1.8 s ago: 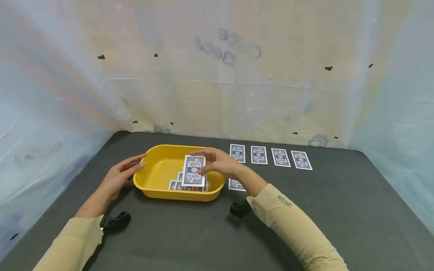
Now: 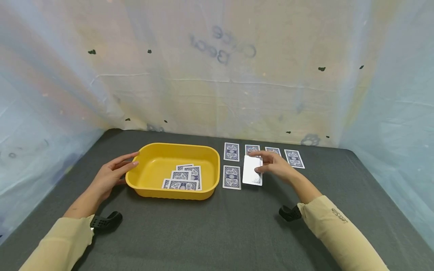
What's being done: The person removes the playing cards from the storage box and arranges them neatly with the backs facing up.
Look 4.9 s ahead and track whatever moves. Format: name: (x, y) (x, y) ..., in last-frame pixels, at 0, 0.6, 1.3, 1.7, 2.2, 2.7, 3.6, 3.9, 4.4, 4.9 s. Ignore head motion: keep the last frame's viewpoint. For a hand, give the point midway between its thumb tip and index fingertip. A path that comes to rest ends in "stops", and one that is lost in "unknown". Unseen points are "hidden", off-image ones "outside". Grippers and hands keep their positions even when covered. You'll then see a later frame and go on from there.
blue-backed playing card: (253, 170) (256, 176) stops
right hand: (249, 163) (252, 170) (251, 173) (251, 175) (251, 173) (244, 162) (216, 150) (205, 148) (189, 153) (177, 162)

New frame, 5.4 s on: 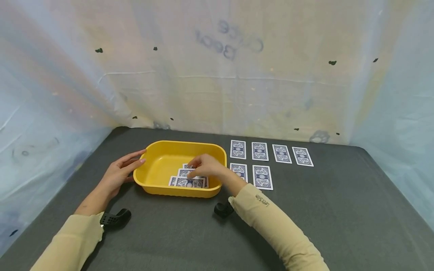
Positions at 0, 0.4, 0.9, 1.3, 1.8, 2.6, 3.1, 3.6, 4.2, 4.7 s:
blue-backed playing card: (190, 183) (188, 183) (193, 177) (193, 175) (189, 167) (195, 156) (209, 155) (224, 157) (235, 159) (253, 160)
right hand: (184, 172) (183, 179) (186, 175) (190, 169) (188, 157) (196, 147) (210, 146) (225, 149) (237, 151) (255, 153)

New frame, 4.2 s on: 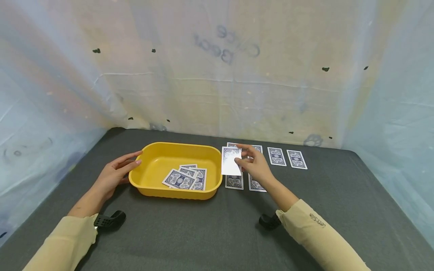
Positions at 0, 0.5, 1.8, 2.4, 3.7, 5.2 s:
blue-backed playing card: (231, 161) (248, 162) (280, 177) (282, 181) stops
right hand: (233, 153) (250, 155) (281, 169) (282, 175) (272, 166) (219, 149)

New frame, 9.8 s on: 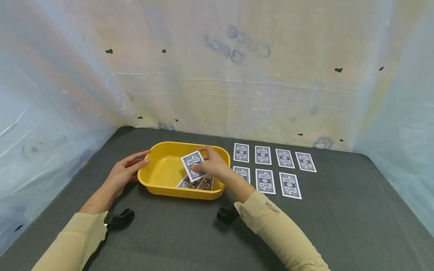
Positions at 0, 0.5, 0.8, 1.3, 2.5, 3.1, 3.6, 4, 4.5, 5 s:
blue-backed playing card: (195, 166) (209, 164) (218, 164) (234, 165) (269, 175) (287, 180) (301, 183) (312, 186) (317, 188) (317, 189)
right hand: (190, 160) (204, 156) (213, 156) (230, 158) (266, 167) (283, 173) (298, 176) (310, 180) (316, 181) (315, 182)

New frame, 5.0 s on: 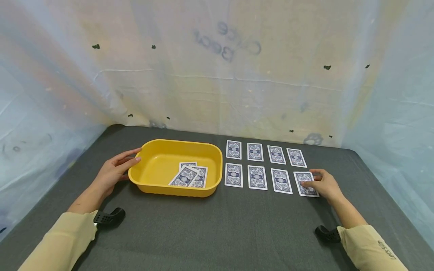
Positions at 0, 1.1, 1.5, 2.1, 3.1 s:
right hand: (306, 178) (304, 178) (294, 169) (266, 159) (224, 152)

